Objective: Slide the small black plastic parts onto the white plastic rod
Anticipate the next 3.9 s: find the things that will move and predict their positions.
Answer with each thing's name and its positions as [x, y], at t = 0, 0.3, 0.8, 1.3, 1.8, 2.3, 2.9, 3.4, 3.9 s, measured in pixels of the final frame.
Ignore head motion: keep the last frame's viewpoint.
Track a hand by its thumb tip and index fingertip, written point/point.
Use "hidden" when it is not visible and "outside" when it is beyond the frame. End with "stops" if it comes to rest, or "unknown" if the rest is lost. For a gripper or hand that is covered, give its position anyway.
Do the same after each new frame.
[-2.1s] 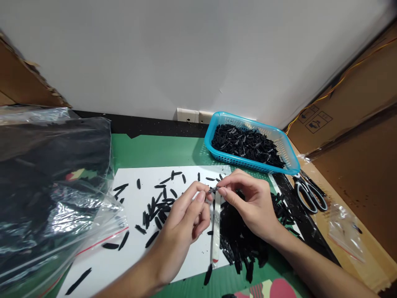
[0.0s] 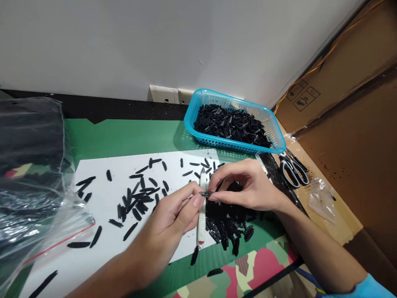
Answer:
small black plastic part: hidden hidden hidden hidden hidden hidden hidden [194, 194] [203, 177]
left hand: [205, 191]/[197, 217] [201, 191]/[195, 216] [199, 189]/[197, 216] [198, 190]/[195, 217] [199, 190]/[196, 218] [167, 176]/[191, 168] [166, 175]/[190, 165] [180, 234]/[191, 189] [189, 201]/[184, 212]
right hand: [210, 206]/[210, 194] [210, 198]/[208, 191] [209, 203]/[210, 194] [209, 202]/[211, 196] [210, 196]/[210, 196] [195, 188]/[191, 184] [170, 234]/[164, 230] [197, 198]/[189, 198] [209, 179]/[208, 174]

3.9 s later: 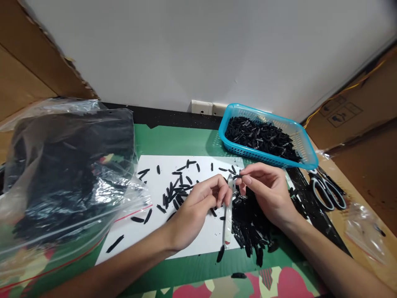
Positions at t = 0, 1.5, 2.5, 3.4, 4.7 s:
small black plastic part: [236, 176] [230, 190] [232, 190] [232, 190] [232, 187]
left hand: [222, 196]/[219, 204] [225, 192]/[223, 197] [223, 189]/[230, 195] [224, 189]/[231, 200] [226, 187]/[227, 197]
right hand: [242, 179]/[241, 175] [243, 183]/[245, 194] [238, 191]/[234, 195] [240, 190]/[236, 197] [238, 191]/[234, 192]

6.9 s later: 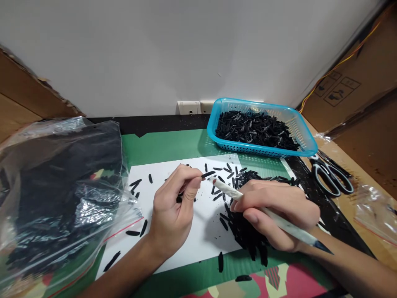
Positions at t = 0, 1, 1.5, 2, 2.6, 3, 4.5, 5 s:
white plastic rod with pointed tip: [267, 213] [247, 220] [249, 220] [247, 214] [242, 208] [247, 208] [280, 172] [289, 184]
small black plastic part: [208, 174] [209, 174] [210, 175] [212, 176] [207, 170] [210, 173] [205, 180] [214, 186]
left hand: [198, 180]/[204, 185] [197, 181]/[205, 183] [197, 183]/[208, 185] [203, 179]/[208, 183] [201, 173]/[203, 182] [202, 177]/[207, 184] [199, 172]/[193, 196] [208, 180]/[208, 202]
right hand: [248, 212]/[236, 220] [224, 216]/[260, 230] [223, 217]/[262, 230] [227, 218]/[257, 233] [225, 214]/[260, 219] [226, 202]/[258, 220] [240, 180]/[234, 181] [242, 184]/[246, 182]

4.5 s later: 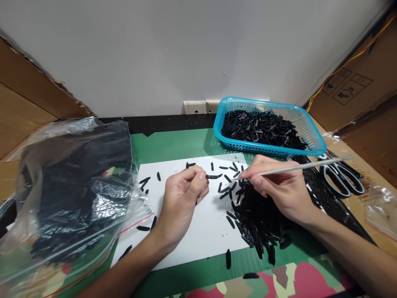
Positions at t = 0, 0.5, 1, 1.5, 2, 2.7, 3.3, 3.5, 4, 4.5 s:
white plastic rod with pointed tip: [288, 169] [298, 182] [305, 207] [301, 194] [298, 206] [292, 218] [238, 217] [235, 222] stops
small black plastic part: [212, 177] [221, 183] [225, 184] [226, 185] [226, 187] [222, 180] [215, 176] [214, 178] [223, 187] [222, 184]
left hand: [207, 169]/[201, 192] [216, 177]/[215, 199] [220, 181]/[221, 201] [220, 184]/[224, 199] [220, 190]/[226, 203] [216, 179]/[220, 197] [209, 173]/[211, 196] [210, 175]/[208, 199] [216, 181]/[216, 203] [216, 183]/[215, 201]
right hand: [248, 177]/[242, 178] [249, 181]/[254, 179] [246, 194]/[251, 202] [247, 191]/[254, 185] [237, 196]/[240, 205] [242, 180]/[245, 190] [237, 181]/[229, 182] [239, 174]/[231, 167] [230, 188]/[225, 190] [231, 186]/[223, 188]

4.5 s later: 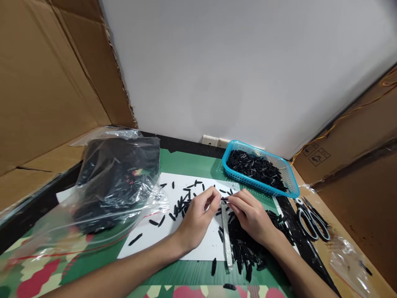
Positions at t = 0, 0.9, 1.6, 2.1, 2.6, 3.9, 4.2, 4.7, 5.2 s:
left hand: [222, 194]/[218, 209] [116, 254]/[136, 239] [140, 184]/[135, 173] [138, 181]/[133, 167] [150, 173]/[144, 161] unknown
right hand: [230, 203]/[224, 203] [268, 177]/[262, 168] [249, 200]/[240, 194] [250, 197]/[240, 195] [250, 195]/[240, 194] [252, 194]/[242, 194] [260, 192]/[250, 187] [261, 194]/[250, 190] [252, 199]/[242, 198]

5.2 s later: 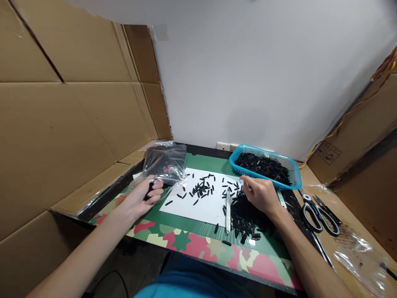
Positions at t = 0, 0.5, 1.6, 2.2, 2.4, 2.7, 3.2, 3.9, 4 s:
handful of black plastic parts: [150, 190] [215, 182] [212, 191] [213, 192] stops
left hand: [160, 176]/[161, 178] [226, 168]/[219, 180] [223, 176]/[215, 193] [225, 177]/[216, 194] [224, 178]/[217, 194] [225, 179]/[217, 193] [225, 178]/[217, 193] [226, 179]/[222, 193] [225, 179]/[221, 192]
right hand: [246, 182]/[239, 183] [229, 186]/[224, 176] [228, 189]/[224, 188] [228, 189]/[225, 190] [229, 189]/[225, 185] [230, 186]/[226, 185] [247, 175]/[239, 174] [225, 187]/[217, 186] [226, 186]/[220, 185]

